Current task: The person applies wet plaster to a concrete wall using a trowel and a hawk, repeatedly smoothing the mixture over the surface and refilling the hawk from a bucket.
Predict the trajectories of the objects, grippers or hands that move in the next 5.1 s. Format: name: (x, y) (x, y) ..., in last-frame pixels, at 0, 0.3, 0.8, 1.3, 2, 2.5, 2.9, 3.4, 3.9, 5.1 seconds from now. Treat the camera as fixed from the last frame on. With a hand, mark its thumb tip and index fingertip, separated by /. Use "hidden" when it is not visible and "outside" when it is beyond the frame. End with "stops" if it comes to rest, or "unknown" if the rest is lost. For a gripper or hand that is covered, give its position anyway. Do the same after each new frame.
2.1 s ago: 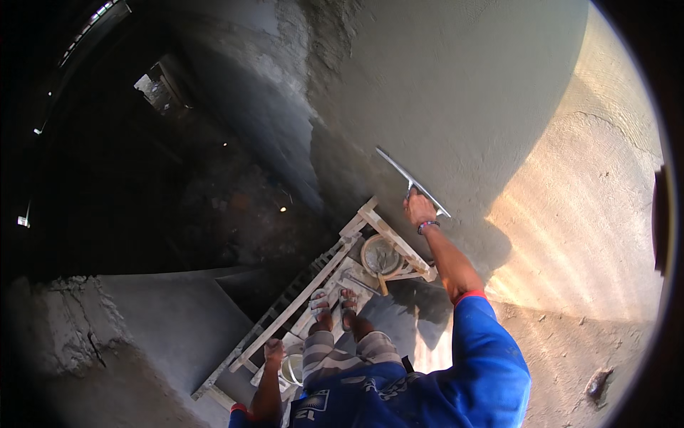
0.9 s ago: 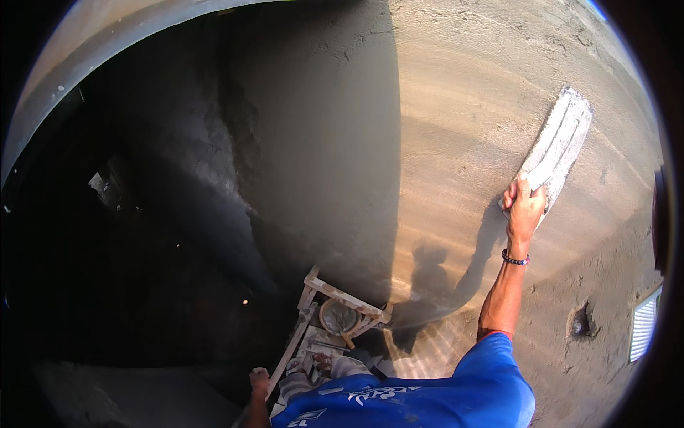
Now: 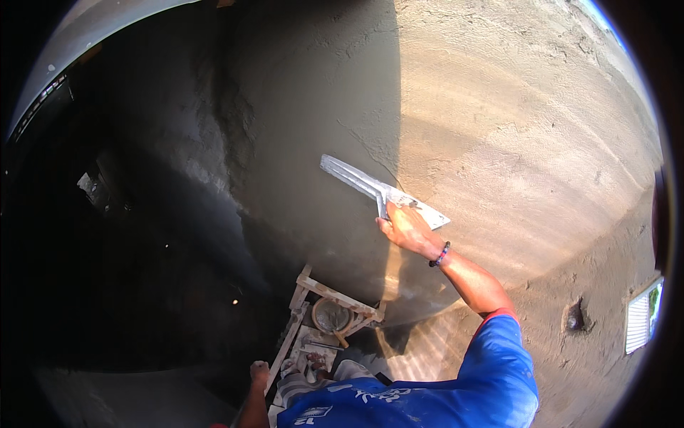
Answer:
long white plastering float: (385, 194) (445, 93) (568, 142) (399, 139) (363, 211) (326, 196) (377, 269) (300, 204) (377, 258) (361, 235)
left hand: (265, 363)/(266, 363) (268, 353)/(269, 354) (260, 362)/(261, 363) (279, 347)/(280, 347) (290, 339)/(289, 338) (316, 330)/(316, 329) (312, 330)/(312, 329) (307, 332)/(307, 331) (308, 334)/(308, 333) (313, 338)/(314, 338)
right hand: (383, 221)/(393, 216) (434, 125)/(448, 130) (567, 170)/(563, 173) (407, 150)/(419, 137) (372, 225)/(382, 213) (326, 200)/(327, 189) (376, 276)/(375, 269) (291, 203)/(290, 196) (372, 268)/(373, 265) (364, 243)/(358, 235)

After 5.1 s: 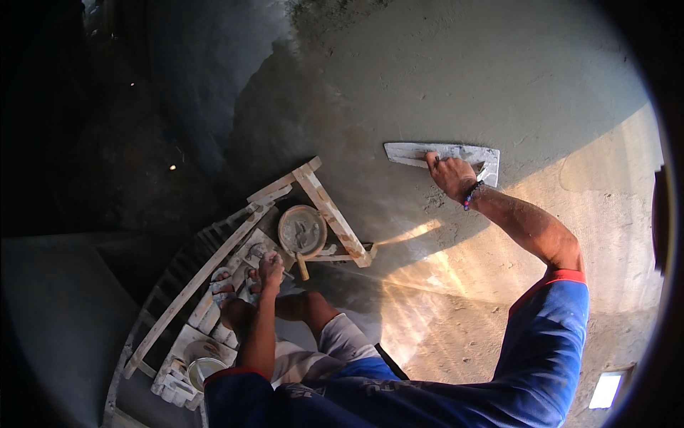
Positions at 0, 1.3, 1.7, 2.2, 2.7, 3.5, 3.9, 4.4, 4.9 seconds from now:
long white plastering float: (444, 159) (448, 194) (424, 70) (450, 215) (610, 108) (497, 161) (437, 256) (322, 255) (255, 267)
left hand: (278, 256)/(276, 255) (259, 260)/(261, 259) (271, 267)/(271, 267) (270, 269)/(271, 268) (276, 257)/(277, 258) (274, 245)/(273, 244) (285, 266)/(283, 265) (322, 260)/(328, 267) (248, 266)/(251, 276)
right hand: (441, 170)/(439, 156) (445, 201)/(445, 189) (417, 70)/(418, 55) (443, 227)/(440, 215) (611, 117)/(621, 118) (496, 178)/(504, 171) (430, 261)/(433, 254) (331, 276)/(337, 265) (313, 262)/(316, 256)

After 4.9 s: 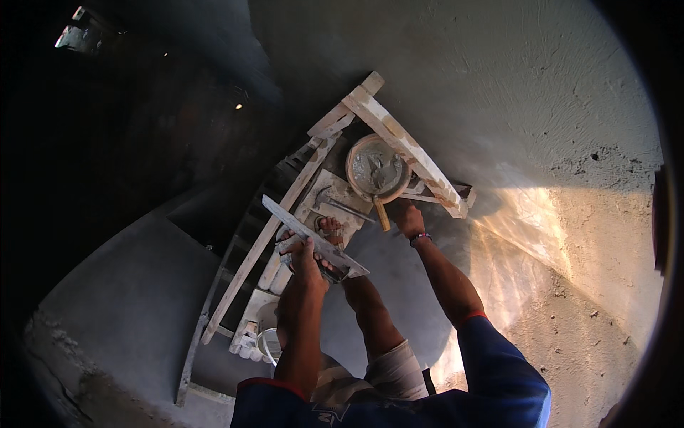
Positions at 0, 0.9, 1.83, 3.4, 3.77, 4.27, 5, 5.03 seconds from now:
long white plastering float: (314, 236) (336, 222) (325, 197) (362, 191) (351, 195) (347, 186) (475, 167) (478, 167)
small wooden-handled trowel: (377, 197) (395, 175) (382, 187) (383, 219) (410, 220) (381, 188) (376, 193) (376, 193)
left hand: (305, 238)/(310, 250) (321, 214)/(336, 218) (313, 187)/(324, 193) (353, 190)/(365, 191) (339, 198)/(353, 198) (355, 191)/(368, 189) (473, 170)/(483, 163) (477, 170)/(484, 162)
right hand: (395, 213)/(399, 204) (394, 187)/(397, 181) (378, 192)/(377, 190) (376, 244)/(385, 230) (394, 250)/(403, 237) (382, 198)/(381, 192) (430, 275)/(434, 264) (440, 273)/(443, 262)

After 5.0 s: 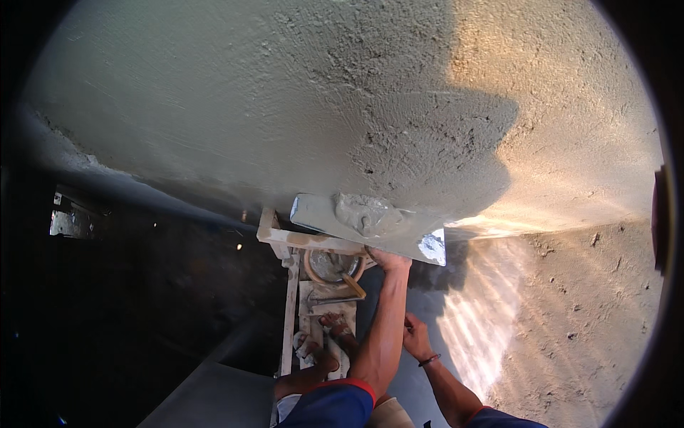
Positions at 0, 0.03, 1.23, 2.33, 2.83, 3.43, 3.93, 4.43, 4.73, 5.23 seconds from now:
long white plastering float: (369, 225) (369, 223) hidden hidden hidden (406, 163) hidden hidden hidden (393, 213)

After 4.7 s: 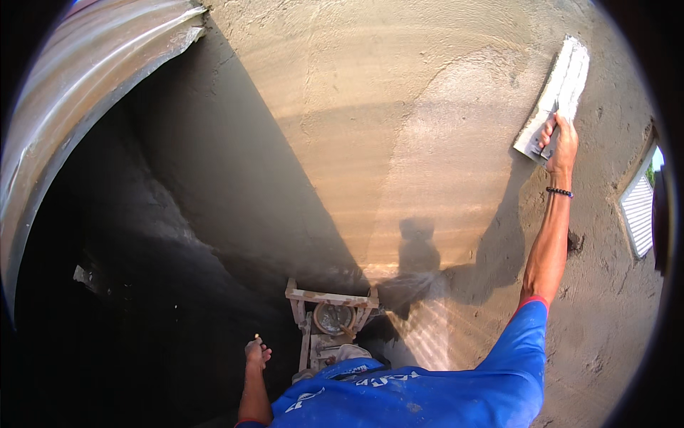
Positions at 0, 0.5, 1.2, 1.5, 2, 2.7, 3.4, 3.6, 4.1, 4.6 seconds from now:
long white plastering float: (556, 100) (347, 265) (328, 95) outside (554, 71) (373, 179) (512, 42) (431, 73) (411, 248) (431, 87)
left hand: (258, 339)/(261, 343) (268, 372)/(271, 375) (266, 361)/(269, 364) (266, 355)/(270, 359) (261, 356)/(264, 360) (273, 349)/(276, 352) (276, 344)/(278, 348) (281, 341)/(284, 344) (277, 349)/(278, 352) (286, 334)/(288, 337)
right hand: (549, 113)/(545, 121) (351, 279)/(353, 271) (330, 125)/(344, 114) (381, 3)/(398, 12) (554, 81)/(554, 87) (381, 191)/(388, 181) (510, 41)/(512, 43) (440, 78)/(450, 66) (412, 253)/(418, 247) (415, 68)/(432, 50)

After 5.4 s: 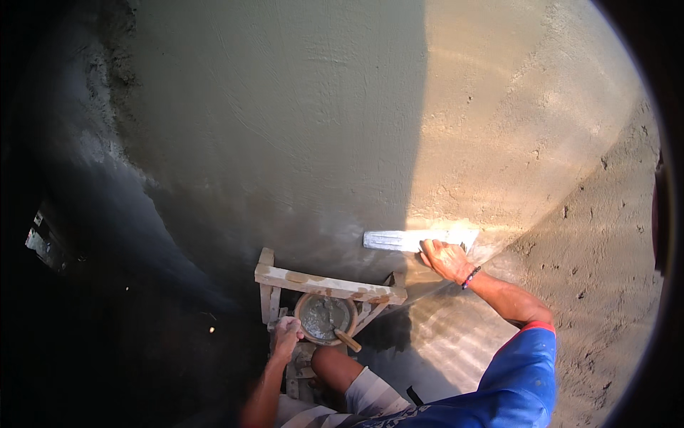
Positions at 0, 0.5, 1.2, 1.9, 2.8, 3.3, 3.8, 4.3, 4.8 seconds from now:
long white plastering float: (420, 240) outside (380, 209) (375, 248) (314, 193) (403, 180) (442, 215) (243, 201) (213, 148)
left hand: (297, 320)/(299, 322) (310, 300)/(311, 301) (317, 292)/(316, 285) (299, 283)/(299, 278) (312, 303)/(311, 295) (310, 310)/(308, 302) (324, 324)/(323, 314) (300, 340)/(296, 327) (287, 346)/(281, 337)

